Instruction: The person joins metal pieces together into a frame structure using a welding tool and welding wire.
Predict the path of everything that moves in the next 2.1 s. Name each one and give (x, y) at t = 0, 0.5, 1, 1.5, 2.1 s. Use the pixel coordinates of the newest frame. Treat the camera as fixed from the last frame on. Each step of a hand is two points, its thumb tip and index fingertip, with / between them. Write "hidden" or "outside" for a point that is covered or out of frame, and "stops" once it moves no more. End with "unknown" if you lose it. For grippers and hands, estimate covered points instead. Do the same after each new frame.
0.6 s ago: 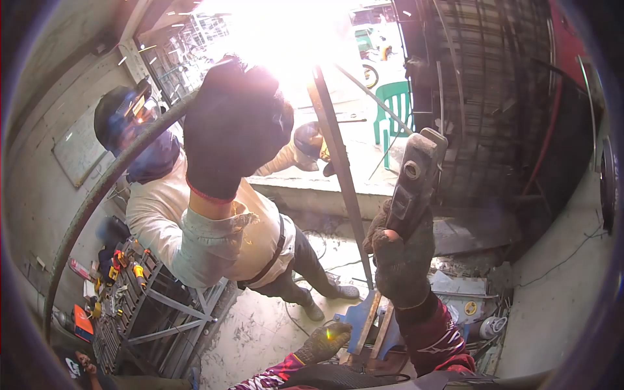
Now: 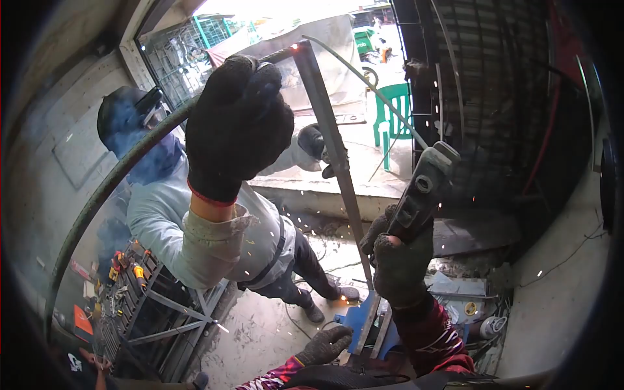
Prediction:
welding electrode holder with rod: (420, 198) (412, 192) (447, 220) (486, 321) (447, 365)
left hand: (349, 339)/(350, 332) (350, 342)/(354, 335) (355, 347)/(358, 338) (367, 372)/(370, 362) outside/(385, 389)
right hand: (377, 236)/(394, 212) (370, 223)/(388, 200) (412, 253)/(401, 232) (465, 346)/(456, 323) (423, 382)/(421, 365)

